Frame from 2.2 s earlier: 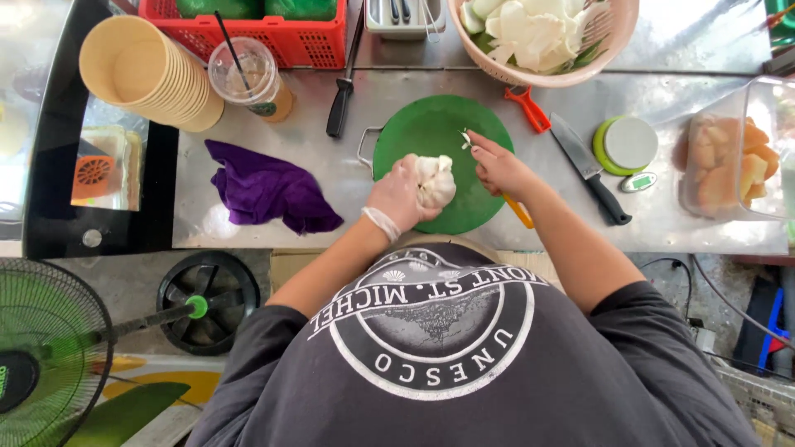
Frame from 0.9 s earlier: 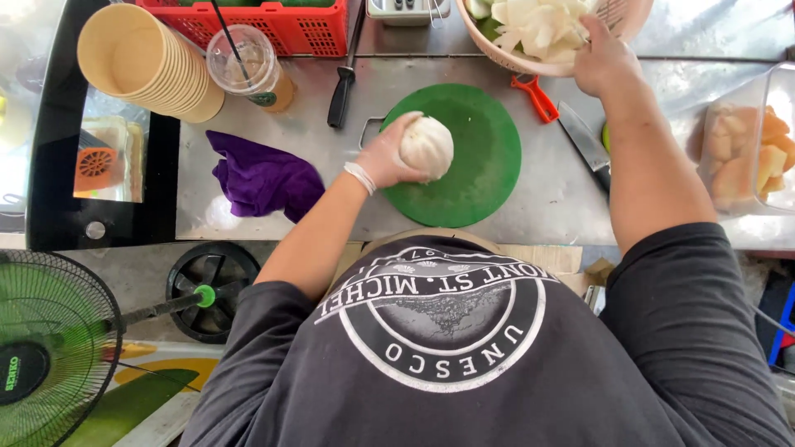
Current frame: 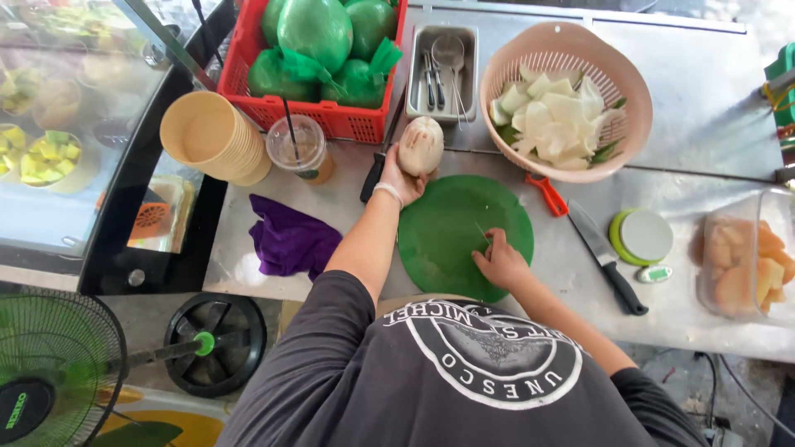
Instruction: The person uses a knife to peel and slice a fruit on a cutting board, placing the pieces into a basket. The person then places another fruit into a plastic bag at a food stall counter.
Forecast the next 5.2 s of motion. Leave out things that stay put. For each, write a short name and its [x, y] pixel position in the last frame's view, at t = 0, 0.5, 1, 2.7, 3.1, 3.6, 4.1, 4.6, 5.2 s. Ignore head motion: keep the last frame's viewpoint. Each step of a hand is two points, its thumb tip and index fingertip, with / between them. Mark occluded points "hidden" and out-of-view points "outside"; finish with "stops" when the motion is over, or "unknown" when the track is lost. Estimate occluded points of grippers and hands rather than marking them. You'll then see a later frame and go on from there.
peeled white pomelo: [421, 145] [441, 142] [426, 151] [449, 83] stops
small yellow-handled knife: [484, 236] hidden hidden [509, 206] stops
steel tray with utensils: [442, 75] [442, 75] [470, 31] [738, 144] [752, 110] stops
green pomelo in cling film: [314, 34] [314, 34] [314, 34] [308, 21] [330, 14] [350, 53] [442, 236] [456, 236] [452, 238]
green mesh bag: [314, 37] [314, 37] [314, 37] [309, 27] [329, 20] [334, 48] [421, 236] [434, 239] [437, 241]
large black-handled knife: [606, 260] [606, 260] [606, 260] [606, 260] [606, 260] [606, 260] [596, 245] [496, 224] [491, 268]
left hand: [396, 141]/[428, 150] [453, 157]/[416, 116] [448, 169]/[410, 143] [344, 68]/[293, 47] [328, 51]/[328, 60] [333, 31]/[316, 50] [422, 222]/[402, 223] [457, 208]/[436, 215] [457, 210]/[440, 223]
right hand: [478, 255]/[491, 235] [518, 218]/[530, 201] [451, 98]/[441, 111] [696, 173]/[694, 166] [525, 254]/[547, 230] [560, 249]/[573, 234] [568, 257]/[572, 257] [471, 232]/[478, 251] [468, 259]/[475, 267]

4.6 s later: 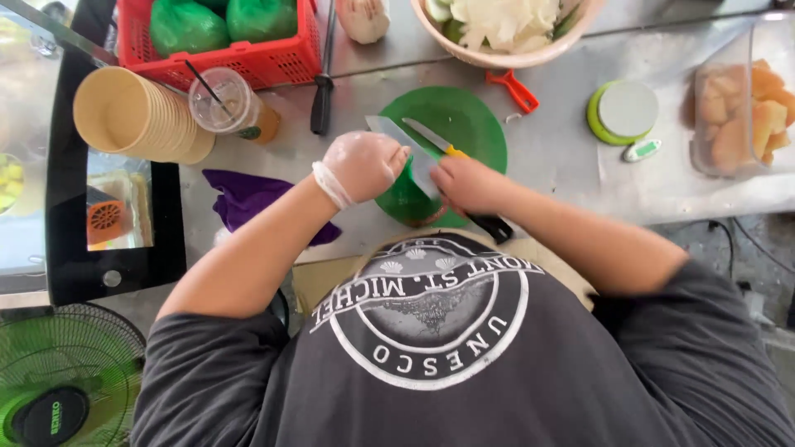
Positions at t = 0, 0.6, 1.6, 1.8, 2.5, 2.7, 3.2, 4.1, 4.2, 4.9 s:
green pomelo in cling film: [411, 190] [402, 196] [392, 159] [381, 165] [377, 170] [376, 172] [383, 151] [383, 151] [383, 151] [414, 158]
green mesh bag: [409, 189] [410, 191] [402, 179] [389, 158] [429, 149] [422, 169] [419, 216] [426, 194] [427, 194] outside
large black-handled knife: [434, 176] [444, 221] [538, 154] stops
left hand: [409, 158]/[391, 169] [412, 159]/[399, 177] [401, 204]/[400, 207] [412, 206]/[380, 161] [422, 199]/[416, 172] [423, 200]/[411, 197] [388, 229]/[379, 221] [421, 188]/[415, 165] [427, 184]/[421, 166] [444, 188]/[437, 135]
right hand: [436, 178]/[449, 195] [439, 206]/[450, 213] [432, 163]/[439, 129] [412, 181]/[406, 177] [431, 160]/[439, 175] [419, 181]/[435, 189] [456, 217]/[473, 202] [463, 170]/[451, 158] [467, 165]/[451, 154] outside

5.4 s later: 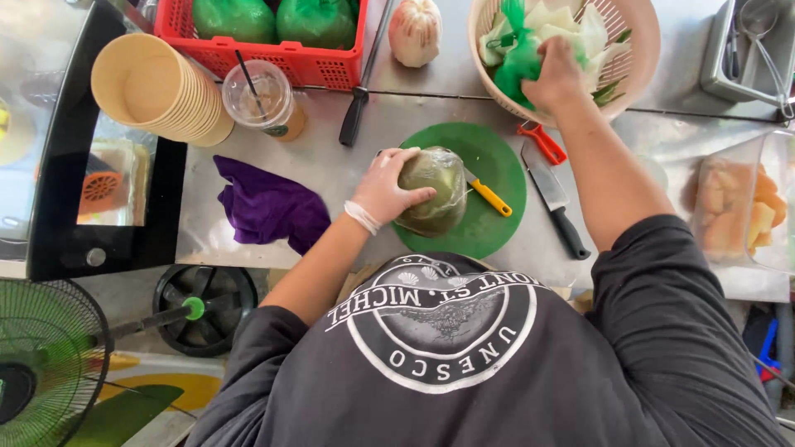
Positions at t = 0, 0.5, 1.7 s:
green pomelo in cling film: [431, 190] [432, 200] [395, 268]
green mesh bag: [524, 62] [506, 99] [506, 99]
left hand: [431, 201]/[415, 151] [425, 223]/[409, 164] [429, 216]/[427, 191]
right hand: [524, 82]/[539, 49] [473, 322]/[444, 308] [447, 212]/[444, 204]

